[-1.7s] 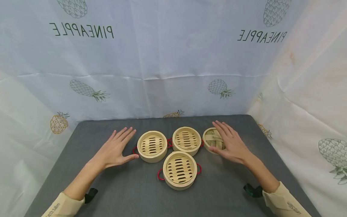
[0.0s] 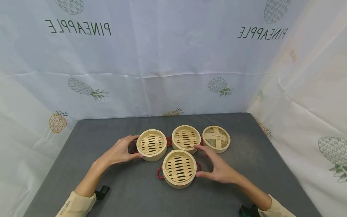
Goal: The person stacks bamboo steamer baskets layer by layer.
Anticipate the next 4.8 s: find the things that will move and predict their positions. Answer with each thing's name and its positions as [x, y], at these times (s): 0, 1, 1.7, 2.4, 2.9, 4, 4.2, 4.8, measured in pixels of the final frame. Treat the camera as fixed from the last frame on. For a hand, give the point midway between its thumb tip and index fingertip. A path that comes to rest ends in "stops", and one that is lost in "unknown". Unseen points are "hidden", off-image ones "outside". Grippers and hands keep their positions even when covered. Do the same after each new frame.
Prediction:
bamboo steamer basket with red handles: [179, 169] [179, 169] [179, 169] [177, 170] [177, 170] [167, 153] [166, 150] [161, 143]
right hand: [196, 161] [188, 168] [184, 170] [180, 171] [180, 170] [171, 153] [170, 150] [164, 143]

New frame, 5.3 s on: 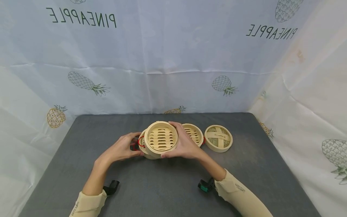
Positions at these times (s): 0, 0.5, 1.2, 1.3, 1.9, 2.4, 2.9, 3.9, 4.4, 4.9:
bamboo steamer basket with red handles: [161, 139] [158, 137] [155, 136] stops
right hand: [165, 139] [160, 138] [158, 136] [157, 136] [157, 135] [156, 135] [156, 135] [164, 136] [188, 135] [189, 137]

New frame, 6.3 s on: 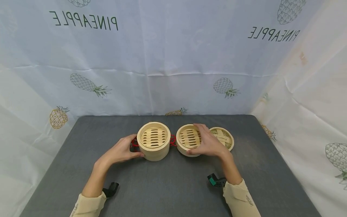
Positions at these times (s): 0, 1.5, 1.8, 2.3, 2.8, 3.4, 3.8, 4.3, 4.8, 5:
bamboo steamer basket with red handles: [190, 140] [196, 138] [196, 135] [193, 132] [187, 132] [181, 131] [175, 129] [172, 129] [168, 129] [166, 129]
right hand: [190, 138] [197, 136] [197, 134] [194, 131] [188, 131] [182, 130] [177, 127] [172, 126] [169, 126] [167, 126]

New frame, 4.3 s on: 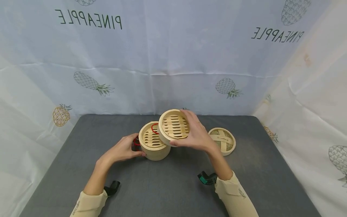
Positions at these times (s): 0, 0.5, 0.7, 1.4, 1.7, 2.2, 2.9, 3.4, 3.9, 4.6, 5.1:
bamboo steamer basket with red handles: [175, 128] [171, 128] [169, 128] [162, 128] [161, 127] [158, 129] [154, 129] stops
right hand: [174, 126] [171, 125] [169, 125] [162, 126] [160, 126] [157, 127] [154, 128] [152, 128] [152, 128] [152, 128] [156, 127]

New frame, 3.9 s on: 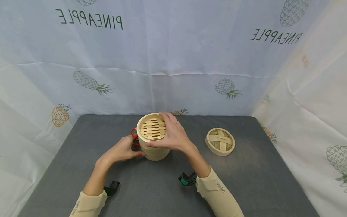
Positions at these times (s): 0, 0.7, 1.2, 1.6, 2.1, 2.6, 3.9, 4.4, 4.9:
right hand: [152, 128] [152, 128] [156, 127] [169, 124] [184, 126] [201, 124] [220, 134] [221, 138] [221, 139]

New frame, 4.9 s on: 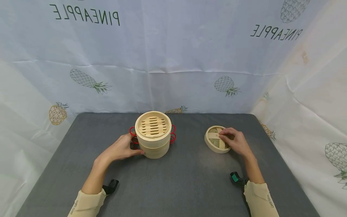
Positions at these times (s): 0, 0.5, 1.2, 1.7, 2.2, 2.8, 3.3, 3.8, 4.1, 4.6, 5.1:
woven bamboo steamer lid: [219, 139] [219, 139] [219, 136] [216, 132] [210, 128] [206, 126] [203, 125] [197, 123] [193, 122] [190, 123] [186, 122]
right hand: [220, 137] [221, 136] [222, 133] [222, 128] [216, 122] [212, 120] [209, 118] [202, 116] [199, 116] [196, 116] [192, 115]

